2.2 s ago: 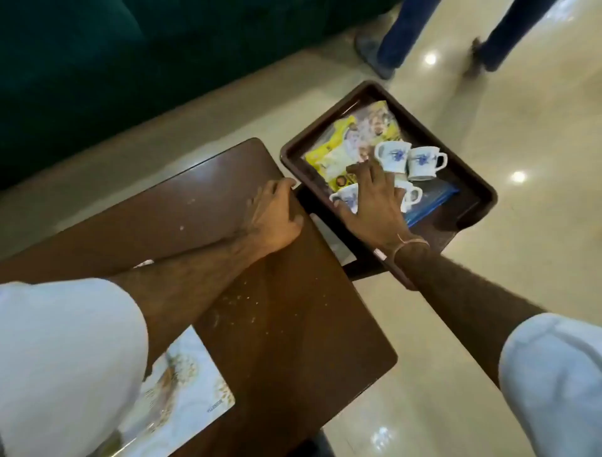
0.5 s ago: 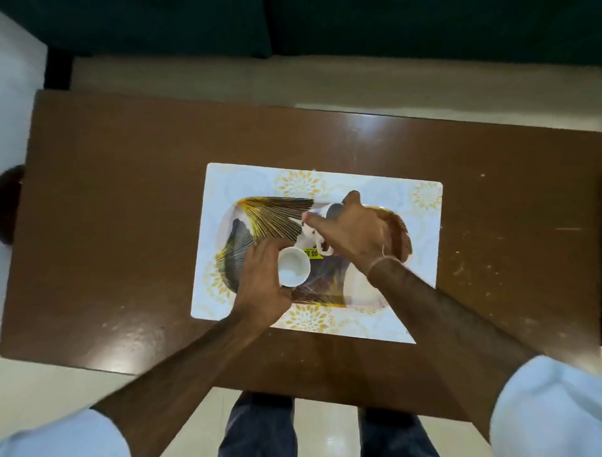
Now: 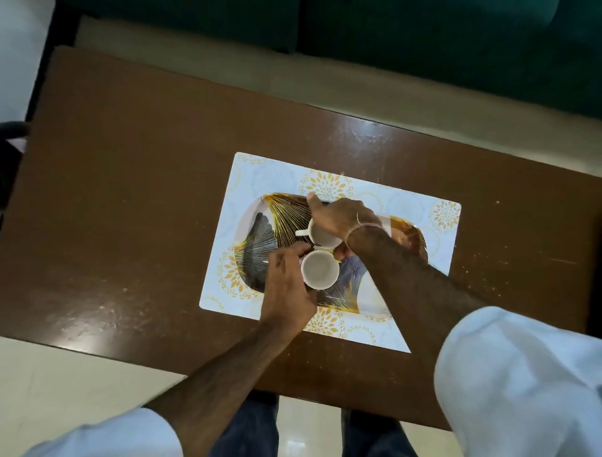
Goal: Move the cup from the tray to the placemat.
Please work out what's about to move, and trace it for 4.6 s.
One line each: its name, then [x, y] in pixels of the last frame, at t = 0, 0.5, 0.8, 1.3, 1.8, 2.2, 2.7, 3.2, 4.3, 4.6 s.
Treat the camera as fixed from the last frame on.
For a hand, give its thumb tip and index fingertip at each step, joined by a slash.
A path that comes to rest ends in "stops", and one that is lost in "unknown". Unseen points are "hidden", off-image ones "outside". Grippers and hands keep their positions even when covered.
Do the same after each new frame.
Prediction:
white cup with blue flower: outside outside outside outside outside outside [558, 272] [380, 288] [353, 277] [353, 277]
white cup with blue flower: outside outside outside outside outside outside outside [421, 239] [368, 233] [368, 233]
left hand: [319, 293]/[305, 245] [330, 295]/[303, 246] [382, 248]/[379, 207] [599, 267]/[593, 246] outside outside [594, 300]/[567, 251] [413, 292]/[375, 275] [372, 298]/[327, 293] [325, 263]/[327, 231]
right hand: [311, 189]/[333, 213] [329, 172]/[346, 204] [404, 198]/[407, 203] outside outside outside outside [402, 262]/[420, 219] [374, 253]/[374, 211] [357, 277]/[358, 249]

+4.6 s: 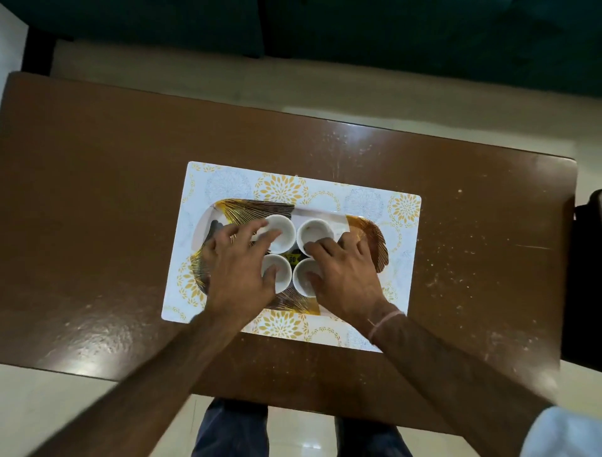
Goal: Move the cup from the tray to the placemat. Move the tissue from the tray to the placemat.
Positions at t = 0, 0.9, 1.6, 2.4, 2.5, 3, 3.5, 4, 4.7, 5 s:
folded white tissue: outside outside outside outside outside outside outside outside [390, 327] [357, 304]
left hand: [275, 267]/[275, 234] [419, 216]/[422, 186] outside outside outside outside outside outside [353, 324]/[347, 324] [323, 307]/[311, 303]
right hand: [311, 279]/[312, 249] [447, 216]/[454, 199] outside outside outside outside outside outside [407, 301]/[415, 280] [372, 272]/[385, 255]

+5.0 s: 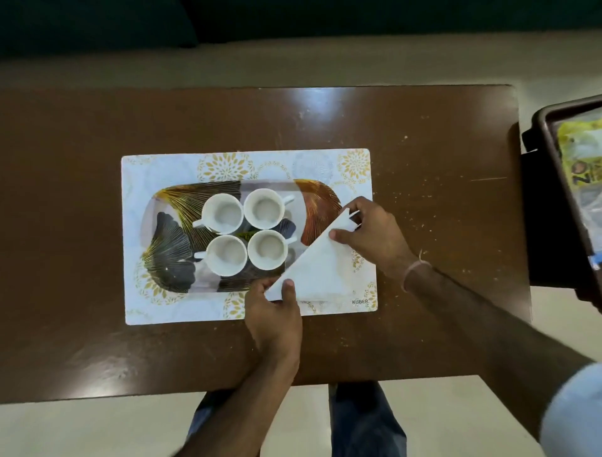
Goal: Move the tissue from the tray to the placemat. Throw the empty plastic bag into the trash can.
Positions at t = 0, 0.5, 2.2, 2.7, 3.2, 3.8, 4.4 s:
clear zip bag with blue seal: [583, 184] [583, 184] [567, 172] [596, 154] [543, 199] [536, 187] [551, 139]
yellow Zoff soya chunks packet: [581, 155] [581, 155] [581, 155] [598, 177] outside outside outside
left hand: [287, 277]/[276, 277] [325, 314]/[312, 278] outside outside outside [592, 193]/[598, 145] [589, 122]/[600, 92]
right hand: [330, 232]/[341, 214] [319, 284]/[310, 264] outside unknown

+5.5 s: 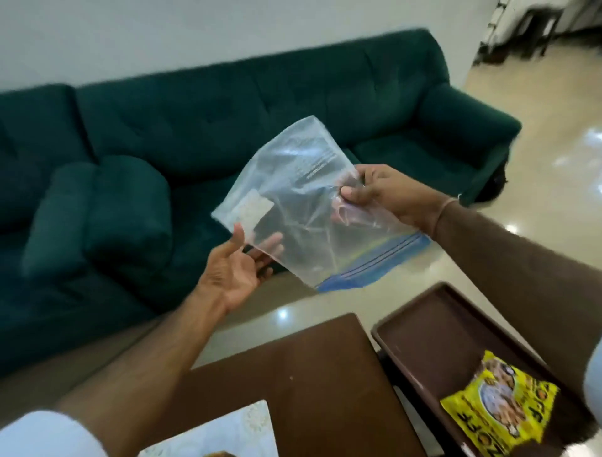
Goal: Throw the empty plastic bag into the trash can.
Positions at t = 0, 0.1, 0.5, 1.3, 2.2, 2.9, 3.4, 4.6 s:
clear zip bag with blue seal: [315, 207] [275, 190] outside hidden hidden outside outside hidden
left hand: [246, 224]/[265, 230] [208, 209]/[222, 206] outside unknown
right hand: [343, 200]/[336, 192] [303, 157]/[304, 123] outside unknown

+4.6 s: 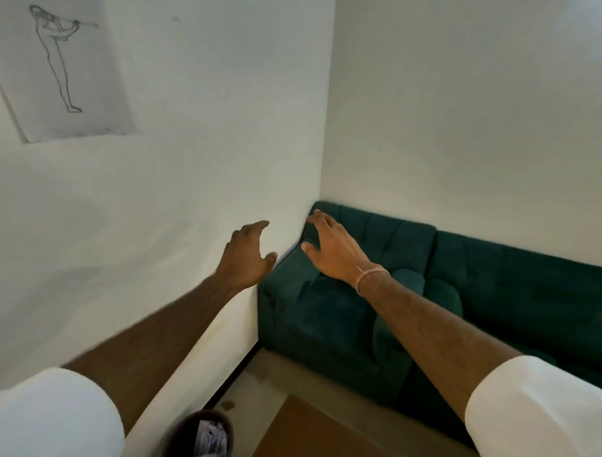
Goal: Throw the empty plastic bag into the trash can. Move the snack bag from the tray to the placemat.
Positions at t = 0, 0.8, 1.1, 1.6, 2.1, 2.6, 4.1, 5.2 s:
left hand: [276, 254]/[264, 222] outside outside outside outside outside outside outside
right hand: [304, 245]/[309, 216] outside outside outside outside outside outside outside

